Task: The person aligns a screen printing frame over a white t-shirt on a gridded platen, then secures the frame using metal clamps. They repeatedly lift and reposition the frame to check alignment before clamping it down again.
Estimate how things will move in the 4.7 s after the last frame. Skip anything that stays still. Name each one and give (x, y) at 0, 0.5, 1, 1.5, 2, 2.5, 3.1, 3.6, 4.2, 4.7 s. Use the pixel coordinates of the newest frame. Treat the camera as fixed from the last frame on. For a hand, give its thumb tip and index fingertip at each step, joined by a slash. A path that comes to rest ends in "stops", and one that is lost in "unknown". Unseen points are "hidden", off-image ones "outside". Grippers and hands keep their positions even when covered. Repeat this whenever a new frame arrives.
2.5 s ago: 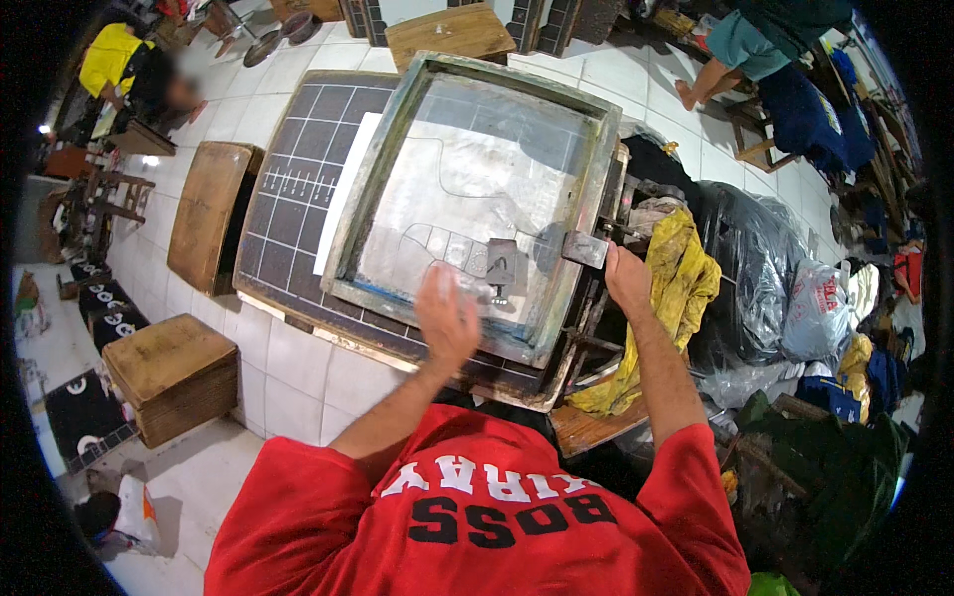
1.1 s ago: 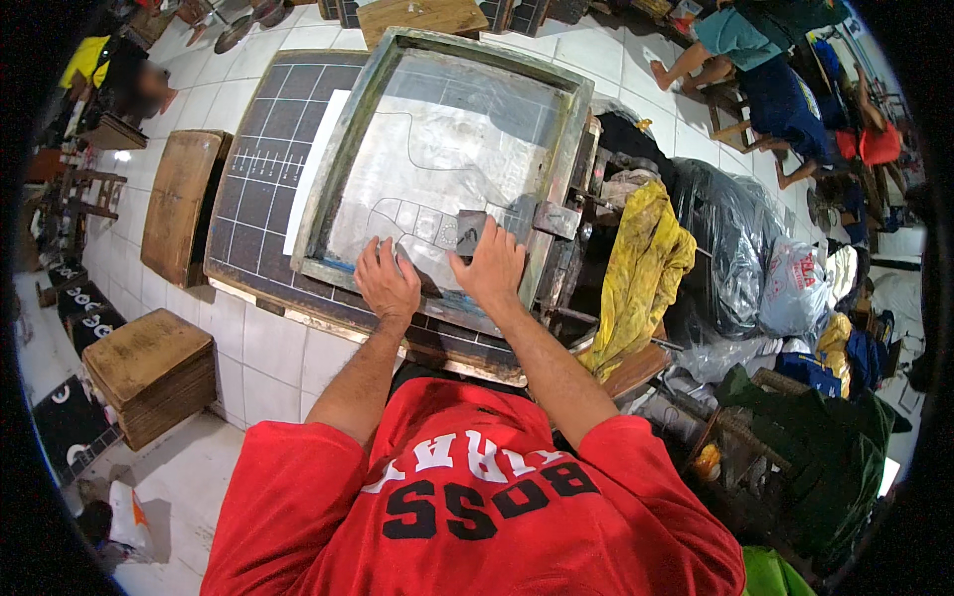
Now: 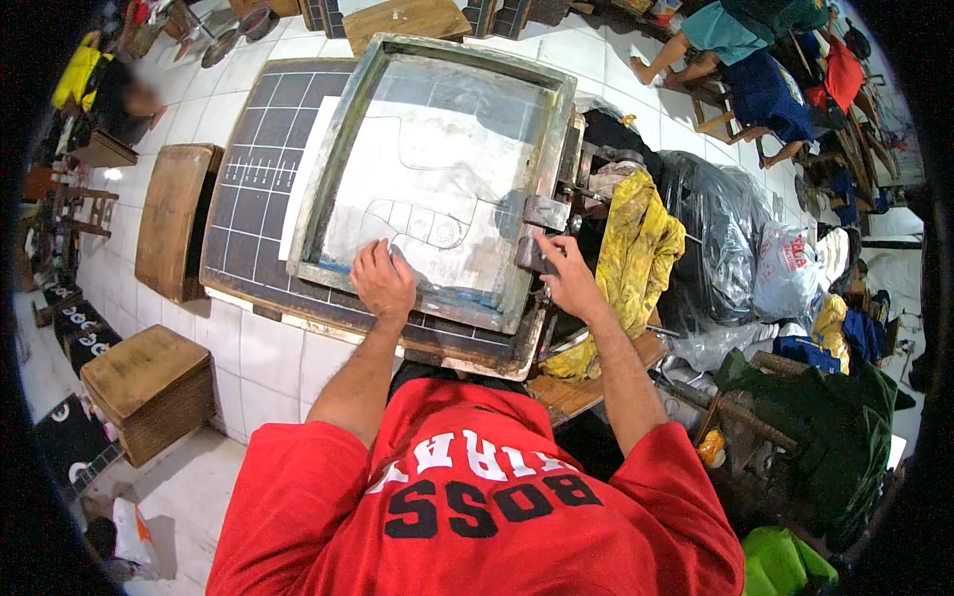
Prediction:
left hand: (394, 257)/(384, 240) (394, 257)/(384, 240) (394, 257)/(383, 240) (393, 257)/(383, 241) (393, 257)/(382, 241) (385, 249)/(372, 237) (507, 253)/(492, 252) (511, 254)/(492, 253) (513, 255)/(494, 254) (447, 242)/(425, 230)
right hand: (548, 279)/(537, 237) (567, 263)/(562, 258) (560, 271)/(558, 265) (560, 273)/(562, 263) (566, 258)/(563, 262) (563, 252)/(555, 275) (557, 248)/(548, 272) (555, 249)/(554, 263) (557, 254)/(558, 273) (558, 253)/(562, 274)

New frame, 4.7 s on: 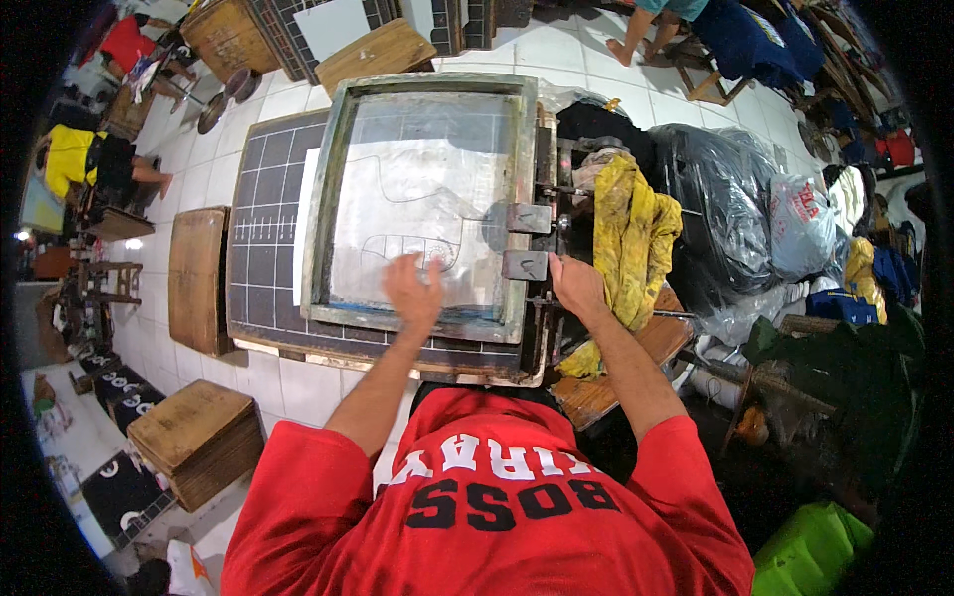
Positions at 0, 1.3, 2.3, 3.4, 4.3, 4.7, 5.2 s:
left hand: (443, 265)/(421, 257) (386, 272)/(362, 262) (387, 277)/(365, 265) stops
right hand: (554, 255)/(564, 274) (557, 257)/(569, 279) (560, 220)/(570, 228) (564, 212)/(570, 228) (563, 261)/(569, 271) (556, 253)/(566, 277) (559, 260)/(571, 268)

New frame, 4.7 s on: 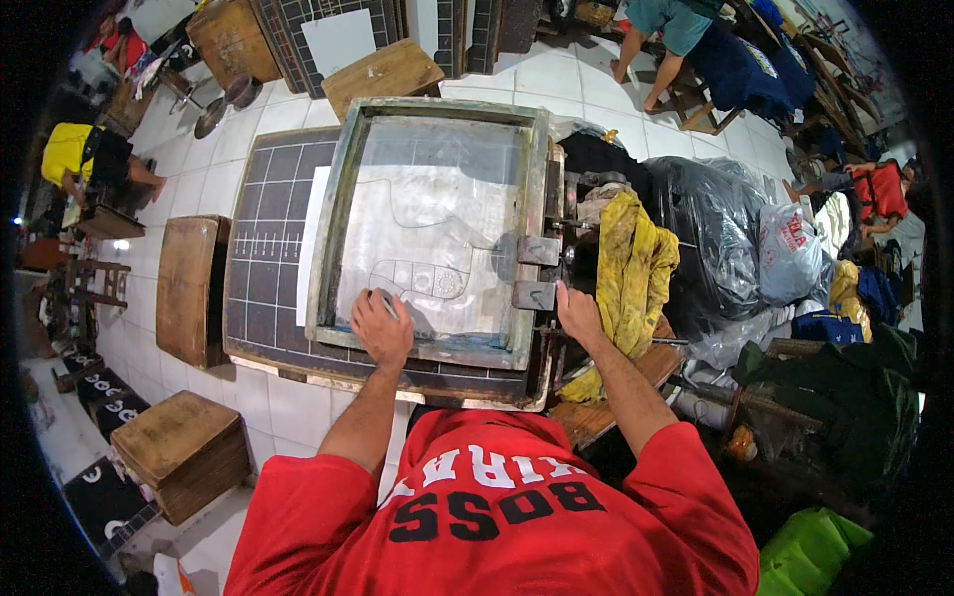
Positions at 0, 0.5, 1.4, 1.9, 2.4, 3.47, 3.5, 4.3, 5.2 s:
left hand: (395, 299)/(378, 291) (395, 297)/(377, 288) (357, 294)/(334, 281) (464, 309)/(448, 275) (466, 311)/(454, 276) (466, 307)/(454, 274) (466, 307)/(453, 274) (349, 295)/(312, 289) (267, 310)/(246, 311)
right hand: (559, 283)/(566, 306) (560, 289)/(570, 296) (561, 286)/(568, 301) (564, 290)/(570, 296) (569, 244)/(571, 261) (565, 287)/(572, 303) (565, 286)/(572, 303) (574, 271)/(578, 278) (567, 232)/(559, 251)

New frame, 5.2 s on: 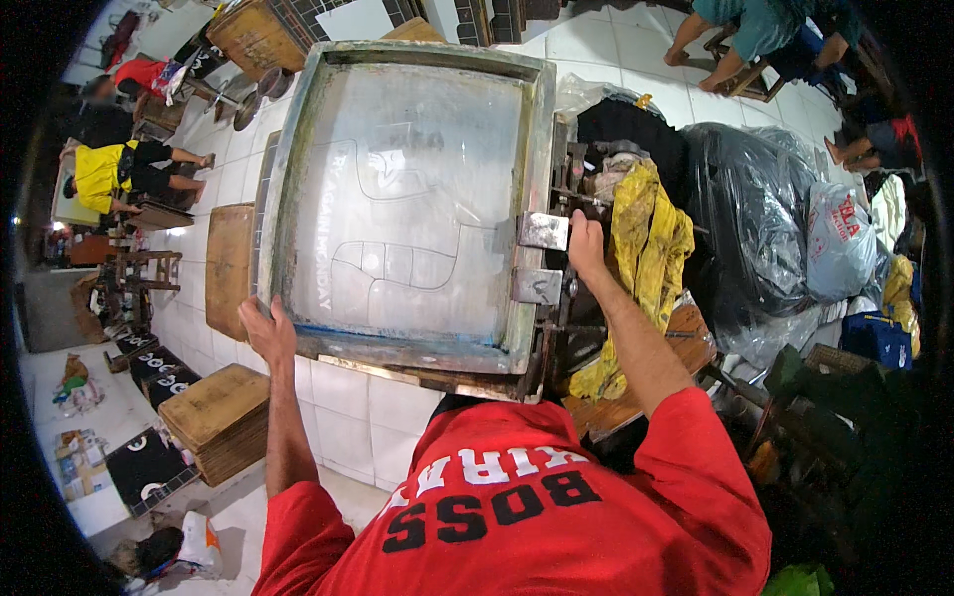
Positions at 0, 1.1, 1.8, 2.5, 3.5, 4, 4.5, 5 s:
screen printing frame: (405, 206) (393, 206) (441, 207) (443, 216) (403, 195) (506, 252) (569, 212) (575, 201)
metal clamp: (538, 286) (543, 269) (503, 285) stops
gridded platen with white shirt panel: (380, 283) (380, 283) (380, 283) (380, 283) (338, 238) (398, 239) (380, 237) (373, 238)
left hand: (274, 298)/(256, 299) (256, 294)/(235, 293) (342, 287)/(330, 282) (233, 313)/(228, 315) (271, 185)/(264, 163) (307, 146)/(319, 124) (297, 152)/(305, 125) (293, 151)/(298, 125)
right hand: (575, 211)/(570, 231) (569, 252)/(557, 271) (584, 333)/(577, 331) (333, 290)/(351, 278) (273, 305)/(279, 293) (218, 339)/(239, 392) (224, 359)/(358, 499) (234, 375)/(377, 520)

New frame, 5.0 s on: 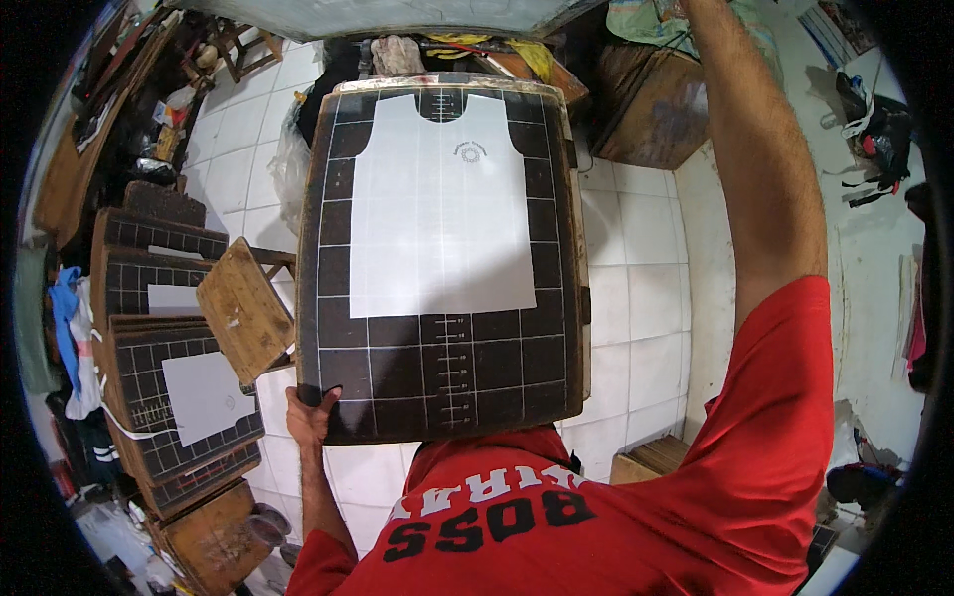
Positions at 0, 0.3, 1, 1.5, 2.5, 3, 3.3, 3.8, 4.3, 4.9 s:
screen printing frame: (425, 13) (426, 16) (389, 24) (415, 193) (431, 201) stops
gridded platen with white shirt panel: (443, 256) (442, 255) (446, 248) (431, 301) stops
left hand: (339, 391)/(305, 395) (337, 387)/(300, 391) (334, 373)/(301, 369) (322, 349)/(294, 356) (313, 362)/(290, 359) (309, 361)/(287, 360) (307, 358)/(283, 354) (307, 364)/(283, 358) (307, 364)/(282, 357) (287, 368)/(271, 369)
right hand: outside outside (569, 35)/(594, 5) (502, 296)/(503, 273) (555, 268)/(562, 253) (581, 267)/(580, 269) stops

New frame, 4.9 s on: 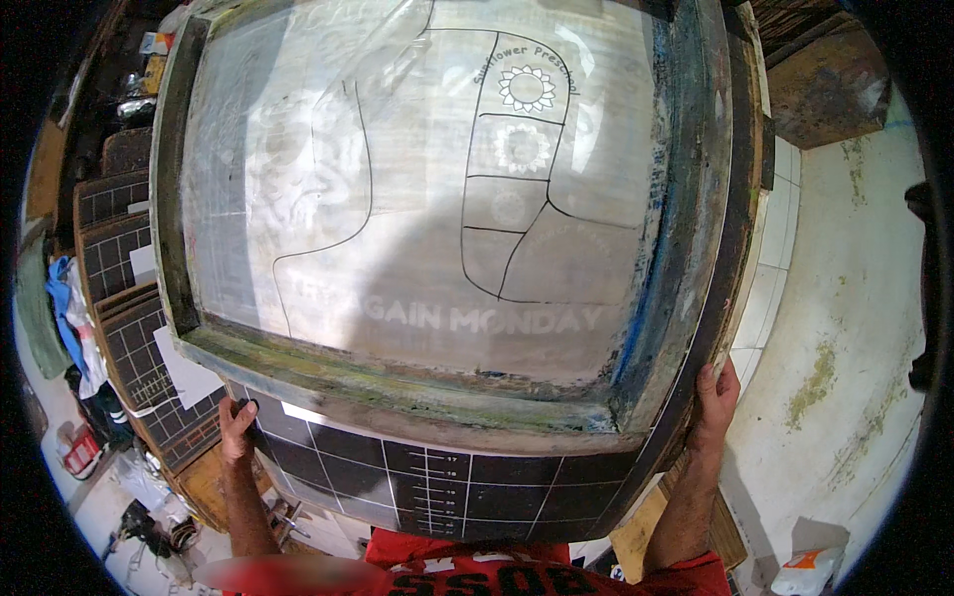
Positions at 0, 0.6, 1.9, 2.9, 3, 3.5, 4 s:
left hand: (247, 404)/(236, 391) (254, 403)/(244, 383) (251, 413)/(247, 411) (252, 414)/(244, 401) (252, 414)/(242, 402) stops

